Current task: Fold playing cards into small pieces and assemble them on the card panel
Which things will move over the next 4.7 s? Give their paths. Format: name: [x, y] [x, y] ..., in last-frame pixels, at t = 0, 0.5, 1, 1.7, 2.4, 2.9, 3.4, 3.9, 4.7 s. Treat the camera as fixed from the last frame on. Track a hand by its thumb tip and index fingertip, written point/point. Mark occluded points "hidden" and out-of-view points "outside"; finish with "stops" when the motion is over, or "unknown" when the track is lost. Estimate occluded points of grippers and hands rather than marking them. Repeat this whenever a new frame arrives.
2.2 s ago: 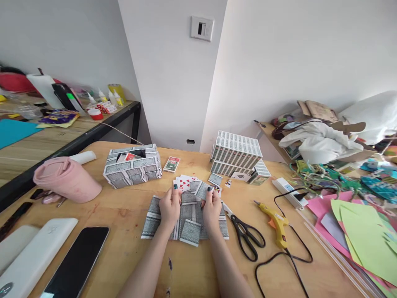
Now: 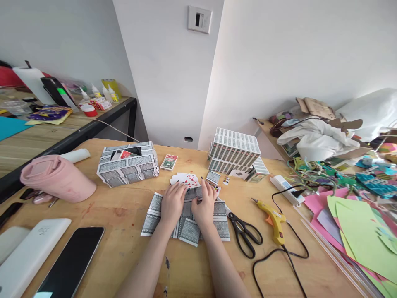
red hearts playing card: [193, 180] [194, 182] [211, 183] [199, 178] [195, 186] [196, 192] [193, 193] stops
left hand: [186, 191]/[189, 186] [188, 193]/[189, 183] [184, 190]/[186, 186] [187, 194]/[191, 184] [190, 201]/[200, 191] [186, 189]/[184, 181] [188, 189]/[188, 194] [189, 190]/[189, 192] [184, 189]/[184, 185]
right hand: [200, 198]/[201, 181] [205, 193]/[201, 185] [211, 191]/[215, 189] [204, 192]/[201, 183] [203, 193]/[204, 181] [204, 189]/[212, 180] [201, 189]/[200, 186] [201, 188]/[198, 192] [196, 191]/[195, 188]

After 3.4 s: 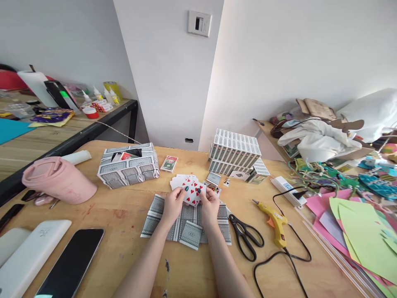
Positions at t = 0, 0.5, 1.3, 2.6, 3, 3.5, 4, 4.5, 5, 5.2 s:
left hand: [188, 190]/[188, 195] [189, 191]/[189, 193] [184, 190]/[184, 186] stops

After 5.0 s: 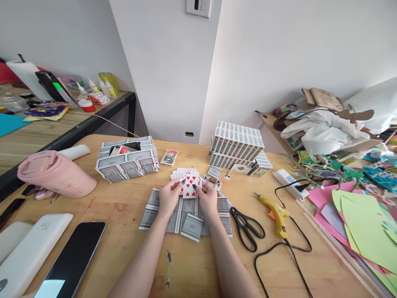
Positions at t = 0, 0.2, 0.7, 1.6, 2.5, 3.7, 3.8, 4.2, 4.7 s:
left hand: [183, 184]/[183, 179] [183, 184]/[183, 179] [183, 184]/[183, 179] [183, 185]/[184, 179] [189, 187]/[189, 183] [188, 186]/[186, 190] [188, 186]/[186, 189] [186, 186]/[187, 183] [186, 186]/[184, 186]
right hand: [195, 186]/[195, 183] [195, 186]/[195, 183] [195, 186]/[195, 183] [196, 186]/[197, 184] [198, 187]/[201, 188] [196, 187]/[199, 188] [196, 187]/[199, 187] [196, 188]/[200, 189] [195, 189]/[200, 191]

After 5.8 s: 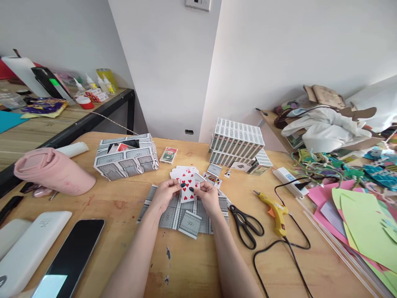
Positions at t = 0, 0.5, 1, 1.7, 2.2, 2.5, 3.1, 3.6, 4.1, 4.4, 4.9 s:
red hearts playing card: [188, 190] [189, 188] [191, 184] [194, 181] [195, 182] [195, 182] [196, 183] [191, 183] stops
left hand: [185, 186]/[180, 187] [186, 181]/[185, 184] [187, 184]/[186, 187] [189, 184]/[187, 189] [187, 185]/[185, 191] [188, 186]/[184, 194] [190, 186]/[184, 196] [186, 184]/[187, 184] [186, 183]/[186, 185] [185, 184]/[184, 188] [182, 184]/[183, 183]
right hand: [193, 189]/[197, 190] [194, 186]/[199, 188] [197, 184]/[201, 186] [200, 182]/[203, 185] [199, 183]/[203, 185] [200, 182]/[202, 185] [200, 181]/[202, 183] [197, 183]/[199, 184] [196, 184]/[199, 185] stops

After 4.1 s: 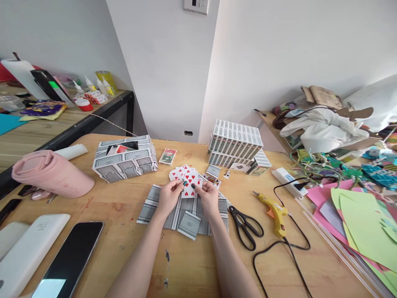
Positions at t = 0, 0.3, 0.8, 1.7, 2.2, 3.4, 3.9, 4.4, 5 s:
red hearts playing card: [190, 186] [190, 185] [189, 183] [192, 183] [193, 184] [197, 183] [197, 183] [193, 182] [197, 181]
left hand: [185, 185]/[185, 186] [184, 185]/[183, 189] [181, 186]/[182, 184] [184, 188]/[186, 188] [186, 189]/[188, 191] [191, 193]/[195, 194] [191, 193]/[193, 194] [186, 188]/[188, 190] [190, 190]/[192, 192]
right hand: [195, 185]/[198, 186] [196, 185]/[197, 185] [197, 185]/[195, 184] [198, 186]/[195, 189] [200, 185]/[197, 190] [205, 184]/[202, 182] [207, 184]/[202, 187] [201, 186]/[197, 184] [203, 186]/[200, 186]

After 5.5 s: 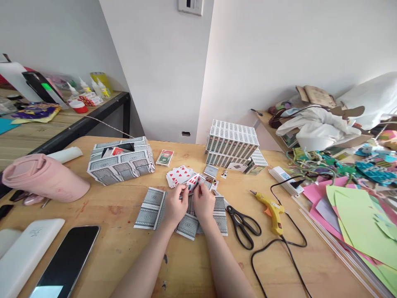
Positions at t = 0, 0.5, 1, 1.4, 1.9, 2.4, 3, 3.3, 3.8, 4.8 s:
red hearts playing card: [192, 182] [192, 182] [191, 181] [193, 182] [188, 182] [187, 181] [188, 185] [188, 187] [177, 192] [179, 194]
left hand: [186, 190]/[188, 191] [187, 190]/[188, 191] [184, 188]/[185, 189] [187, 190]/[189, 191] [182, 189]/[183, 188] [183, 189]/[184, 188] [183, 187]/[183, 187] [183, 189]/[184, 190] [188, 191]/[189, 184] [185, 184]/[187, 181]
right hand: [199, 187]/[196, 183] [198, 187]/[196, 184] [197, 188]/[195, 183] [199, 187]/[198, 182] [195, 188]/[191, 184] [195, 187]/[194, 183] [196, 182]/[188, 180] [193, 185]/[192, 195] [184, 192]/[184, 203] [185, 188]/[185, 198]

